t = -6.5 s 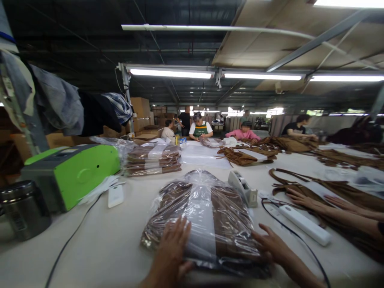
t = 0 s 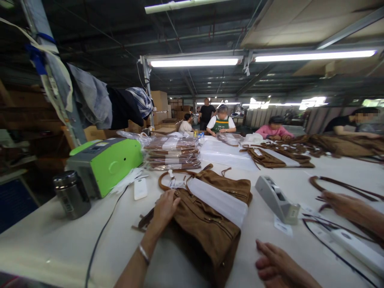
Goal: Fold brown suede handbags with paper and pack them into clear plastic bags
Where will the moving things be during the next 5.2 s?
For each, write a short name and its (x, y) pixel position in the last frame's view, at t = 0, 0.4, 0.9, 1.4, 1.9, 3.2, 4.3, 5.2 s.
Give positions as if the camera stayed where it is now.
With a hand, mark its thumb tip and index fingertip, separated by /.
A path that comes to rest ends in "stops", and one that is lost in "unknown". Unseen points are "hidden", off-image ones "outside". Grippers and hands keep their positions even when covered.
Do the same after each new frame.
brown suede handbag with paper strip: (210, 208) (225, 211) (212, 196) (215, 198) (217, 195) (217, 197) (213, 198) (212, 201)
left hand: (183, 206)/(184, 206) (215, 267)/(212, 256) (219, 231)/(222, 235) (235, 250)/(234, 246) (231, 218)/(226, 222) (233, 187)/(233, 189) (226, 178)/(226, 180) (212, 177)/(211, 179)

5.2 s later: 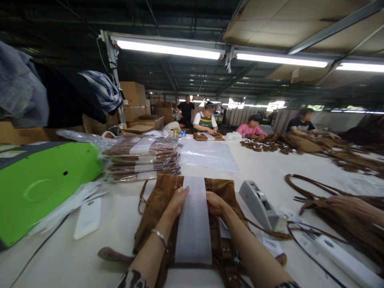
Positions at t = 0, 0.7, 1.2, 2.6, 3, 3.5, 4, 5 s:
brown suede handbag with paper strip: (194, 222) (196, 222) (196, 223) (194, 214) (186, 216) (190, 210) (192, 207) (190, 211)
left hand: (193, 189)/(192, 190) (153, 209)/(150, 212) (145, 208)/(145, 210) (162, 209)/(165, 202) (143, 202)/(143, 205) (163, 197)/(165, 198) (159, 199)/(161, 199) (161, 194)/(160, 184)
right hand: (197, 197)/(197, 199) (228, 195)/(233, 193) (230, 184)/(231, 180) (181, 187)/(174, 192) (162, 192)/(155, 196) (156, 187)/(153, 180) (157, 181)/(163, 184) (162, 175)/(163, 177)

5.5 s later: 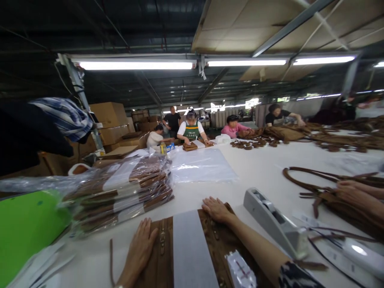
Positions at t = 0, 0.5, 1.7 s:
brown suede handbag with paper strip: (192, 252) (190, 259) (194, 264)
right hand: (204, 210)/(202, 205) (230, 211)/(233, 211) (256, 266)/(253, 268)

